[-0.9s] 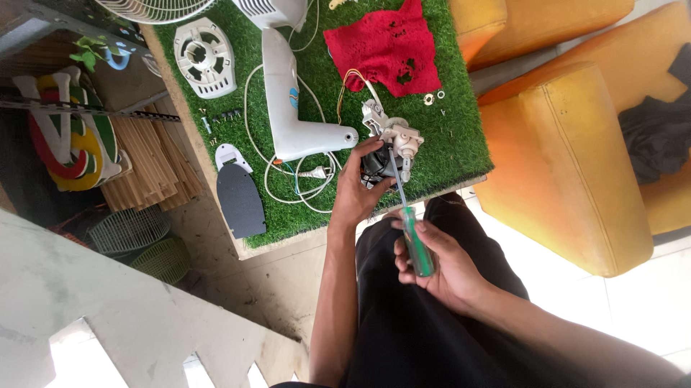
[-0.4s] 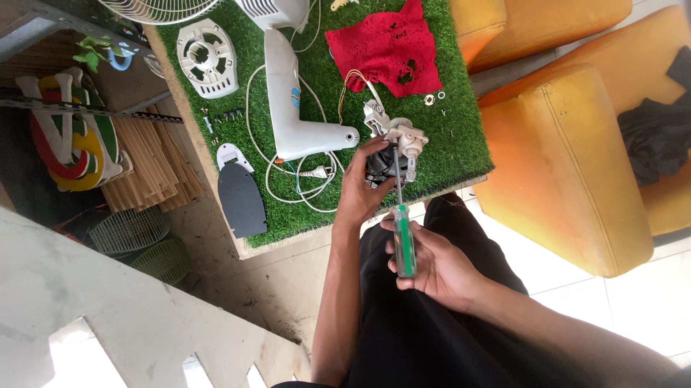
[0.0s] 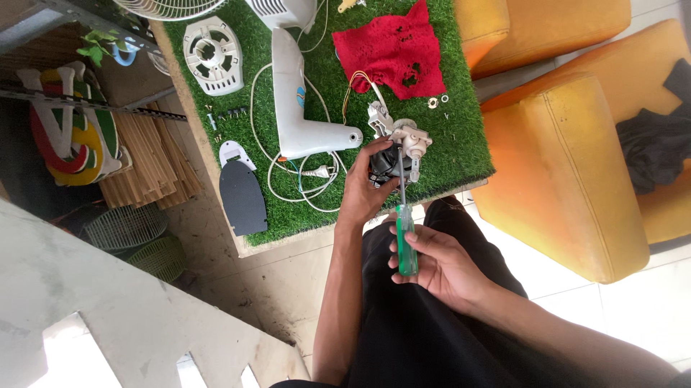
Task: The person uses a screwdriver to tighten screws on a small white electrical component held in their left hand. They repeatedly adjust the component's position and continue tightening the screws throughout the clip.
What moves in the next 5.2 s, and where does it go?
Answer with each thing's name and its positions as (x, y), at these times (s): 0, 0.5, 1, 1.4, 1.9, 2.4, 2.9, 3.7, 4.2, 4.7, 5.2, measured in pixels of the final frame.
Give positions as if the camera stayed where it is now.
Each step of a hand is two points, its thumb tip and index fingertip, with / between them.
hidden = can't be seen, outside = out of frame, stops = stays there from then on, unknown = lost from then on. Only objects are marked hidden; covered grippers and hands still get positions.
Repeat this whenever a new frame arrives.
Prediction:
right hand: (413, 237)/(394, 233) (412, 240)/(389, 231) (410, 240)/(387, 225) (408, 238)/(384, 227) (403, 243)/(382, 230) (393, 236)/(381, 228) (395, 240)/(385, 229) (403, 235)/(387, 228) stops

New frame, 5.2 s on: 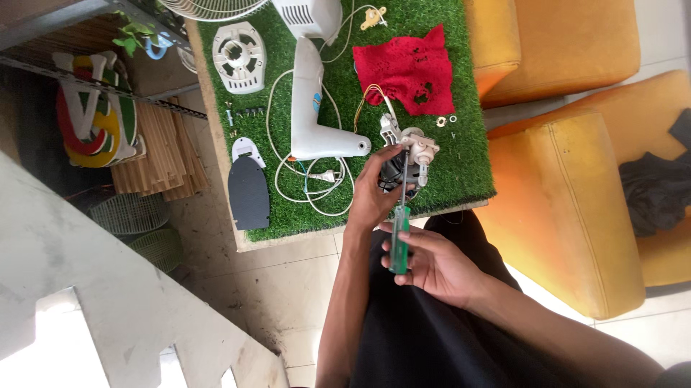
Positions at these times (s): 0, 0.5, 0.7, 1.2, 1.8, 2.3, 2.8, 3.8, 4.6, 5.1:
green-handled screwdriver: (402, 214) (416, 215) (439, 209) (476, 201) (483, 199) (482, 196) (483, 196) (520, 187) (438, 76) (418, 83)
fan motor with white gearbox: (405, 161) (413, 159) (411, 159) (431, 157) (432, 155) (432, 156) (431, 158) (416, 162) (418, 175) (402, 183)
left hand: (415, 186)/(399, 147) (421, 186)/(407, 146) (425, 183)/(403, 146) (449, 177)/(432, 146) (449, 174)/(432, 144) (451, 173)/(431, 144) (449, 174)/(430, 145) (421, 182)/(398, 152) (409, 196)/(383, 175) (419, 231)/(422, 239)
right hand: (406, 234)/(385, 228) (422, 233)/(406, 229) (442, 230)/(433, 219) (480, 219)/(489, 192) (493, 207)/(495, 196) (490, 207)/(499, 185) (491, 204)/(494, 189) (532, 208)/(525, 185) (447, 94)/(452, 71) (497, 90)/(497, 84)

